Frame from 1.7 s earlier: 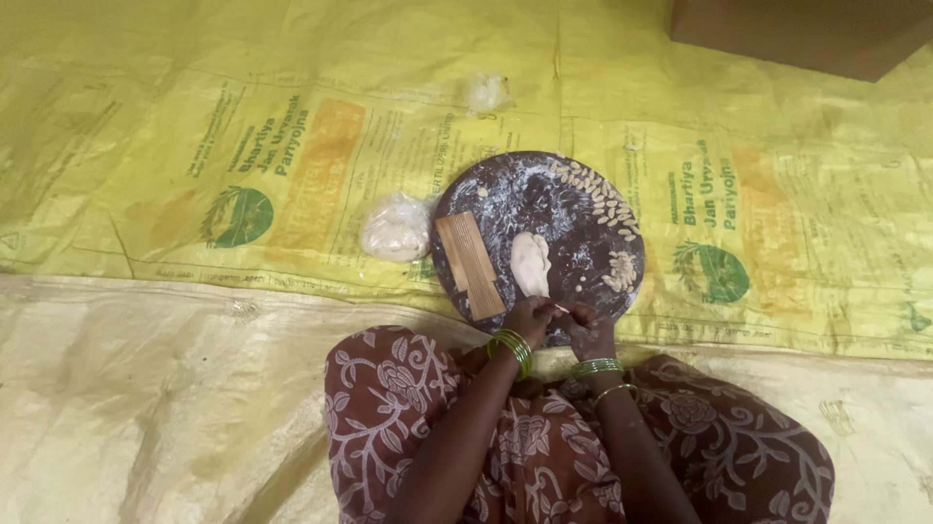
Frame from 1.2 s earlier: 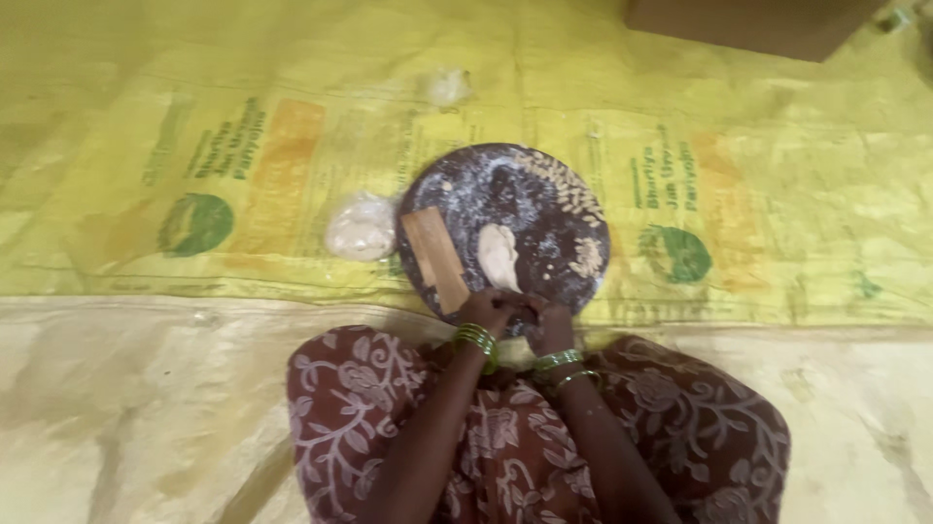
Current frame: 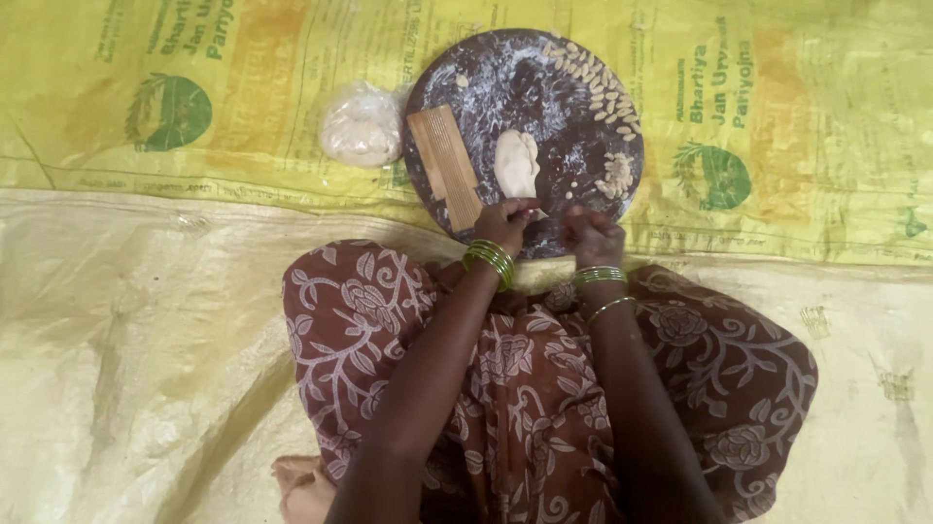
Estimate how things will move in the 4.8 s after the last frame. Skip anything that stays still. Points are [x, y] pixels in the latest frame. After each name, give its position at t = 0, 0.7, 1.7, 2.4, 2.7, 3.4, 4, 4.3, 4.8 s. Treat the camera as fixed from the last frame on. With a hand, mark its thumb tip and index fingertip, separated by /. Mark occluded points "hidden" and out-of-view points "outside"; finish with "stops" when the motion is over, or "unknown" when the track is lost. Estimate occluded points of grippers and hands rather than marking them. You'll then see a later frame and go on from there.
elongated lump of white dough: [515, 163] [515, 168] [528, 167] [528, 167] [528, 167] [525, 180] [522, 165] stops
left hand: [527, 211]/[536, 202] [535, 227]/[532, 205] [528, 197]/[537, 164] [528, 191]/[539, 169] [528, 201]/[537, 185] [531, 253]/[537, 233] [528, 216]/[533, 213] [541, 222]/[538, 209] [548, 220]/[545, 209]
right hand: [571, 208]/[572, 218] [552, 231]/[537, 223] [588, 186]/[587, 176] [608, 163]/[608, 162] [551, 235]/[554, 216] [560, 229]/[551, 224] [568, 240]/[545, 224] [552, 224]/[552, 219] [557, 221]/[553, 216]

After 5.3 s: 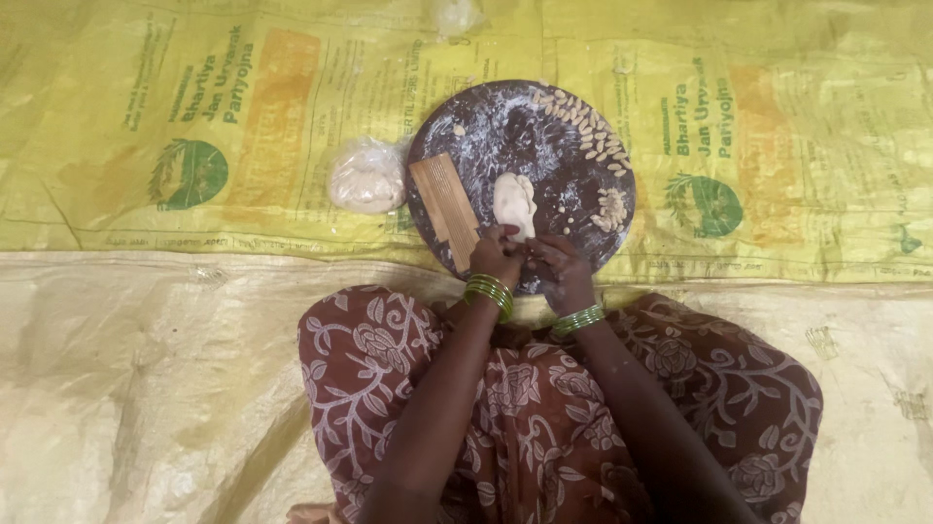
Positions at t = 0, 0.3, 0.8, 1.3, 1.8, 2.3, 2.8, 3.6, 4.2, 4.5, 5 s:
small dough piece: hidden hidden hidden [559, 231] [558, 241] [571, 233] [595, 225] hidden hidden hidden hidden
left hand: [526, 252]/[516, 234] [518, 246]/[516, 232] [519, 248]/[525, 238] [551, 252]/[548, 231] [526, 222]/[525, 220] [518, 225]/[518, 226] [522, 223]/[523, 227] [525, 236]/[528, 227] [533, 243]/[518, 228] [522, 239]/[517, 218] [518, 256]/[523, 239]
right hand: [536, 258]/[529, 241] [575, 234]/[572, 229] [572, 230]/[569, 243] [558, 241]/[554, 241] [563, 240]/[555, 246] [571, 234]/[572, 221] [610, 223]/[601, 223] [612, 231]/[609, 213] [543, 235]/[544, 230] [547, 243]/[543, 228] [543, 253]/[536, 239]

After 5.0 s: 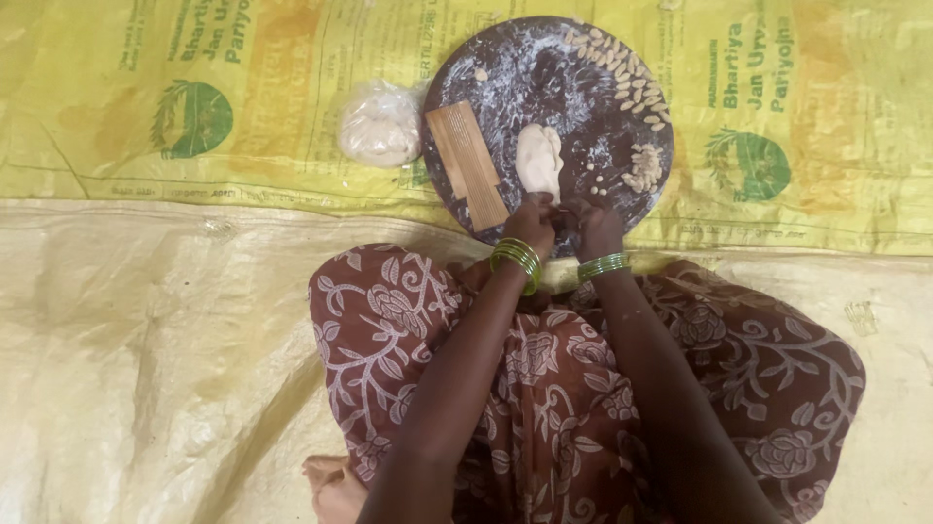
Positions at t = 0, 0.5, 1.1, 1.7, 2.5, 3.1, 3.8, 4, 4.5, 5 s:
left hand: [544, 221]/[549, 203] [544, 226]/[552, 202] [559, 222]/[565, 217] [536, 236]/[551, 209] [562, 219]/[553, 207] [560, 223]/[563, 209] [567, 224]/[576, 201] [555, 206]/[560, 190] [574, 192]/[574, 181] [586, 197]/[585, 186]
right hand: [570, 218]/[563, 203] [578, 242]/[567, 237] [573, 223]/[574, 212] [604, 220]/[594, 201] [569, 228]/[564, 233] [591, 213]/[585, 214] [627, 195]/[637, 193] [673, 191]/[671, 187] [626, 186]/[619, 180] [595, 195]/[595, 185]

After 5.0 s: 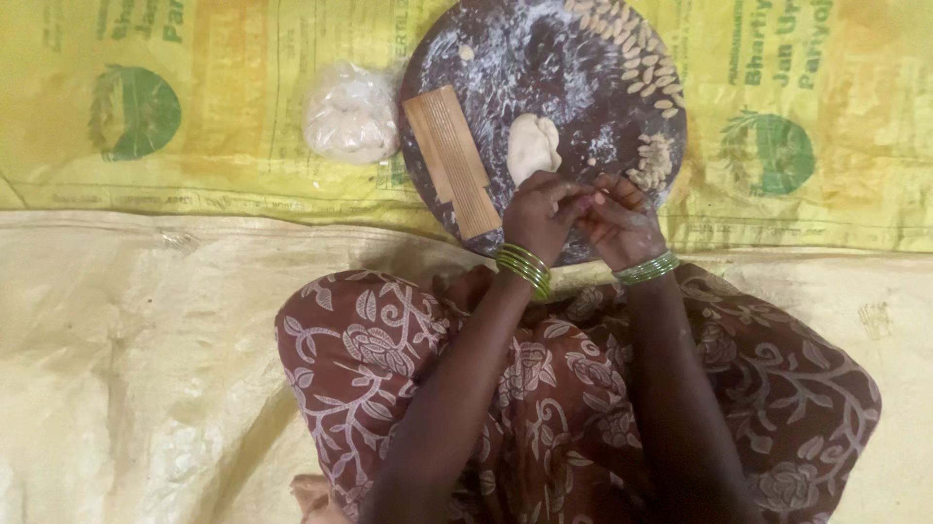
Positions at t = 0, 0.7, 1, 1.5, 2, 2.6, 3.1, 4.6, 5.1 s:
small dough piece: [598, 196] [599, 207] [645, 196] hidden hidden hidden hidden hidden hidden
left hand: [588, 201]/[588, 188] [507, 174]/[513, 177] [522, 185]/[527, 188] [541, 168]/[548, 171] [550, 161]/[555, 167] [552, 164]/[556, 168] [554, 168]/[555, 171] [571, 207]/[565, 206] [558, 199]/[560, 201]
right hand: [598, 195]/[599, 185] [613, 220]/[611, 201] [644, 204]/[651, 194] [660, 136]/[650, 124] [639, 145]/[637, 131] [608, 149]/[606, 139] [671, 152]/[669, 143] [621, 187]/[617, 182] [605, 205]/[588, 194]

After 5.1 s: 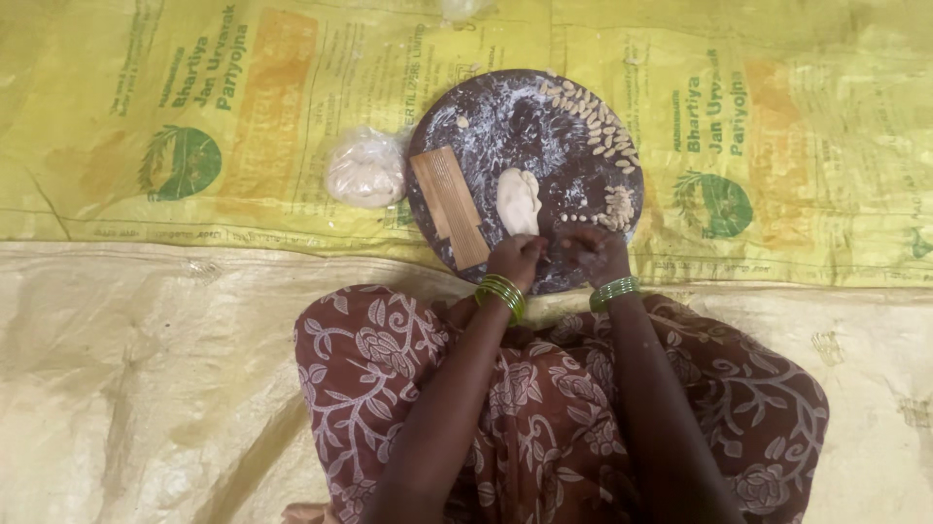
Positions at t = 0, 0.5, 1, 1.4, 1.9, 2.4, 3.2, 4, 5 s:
left hand: [538, 241]/[539, 245] [529, 242]/[527, 247] [525, 230]/[536, 259] [528, 234]/[532, 238] [549, 241]/[543, 236] [528, 229]/[535, 249] stops
right hand: [577, 247]/[562, 238] [547, 267]/[548, 253] [537, 262]/[536, 260] [556, 248]/[553, 248] [551, 246]/[547, 247] [594, 237]/[584, 249] [571, 240]/[570, 240] [569, 241]/[569, 244] [579, 242]/[572, 244]

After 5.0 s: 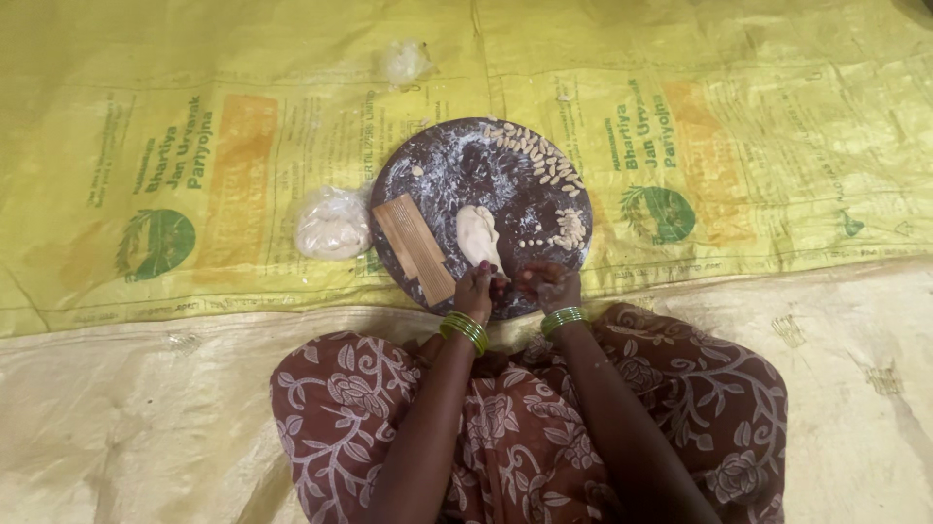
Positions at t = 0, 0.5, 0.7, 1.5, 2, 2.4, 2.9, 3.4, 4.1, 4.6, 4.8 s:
small dough piece: hidden hidden hidden hidden hidden hidden [496, 295] [509, 274] [509, 276] [509, 272] [501, 269]
left hand: [485, 262]/[495, 272] [485, 265]/[495, 273] [486, 262]/[494, 269] [476, 255]/[486, 262] [477, 260]/[490, 270] [481, 259]/[485, 281] [480, 258]/[491, 289] [504, 281]/[501, 267] [503, 287]/[505, 271] [508, 281]/[503, 270] [502, 272]/[496, 267]
right hand: [534, 265]/[529, 267] [536, 268]/[533, 268] [547, 263]/[542, 263] [499, 277]/[503, 259] [555, 239]/[550, 230] [504, 281]/[501, 268] [504, 297]/[496, 290] [517, 278]/[525, 279] [513, 278]/[505, 279] [506, 267]/[500, 278] [507, 270]/[501, 279]

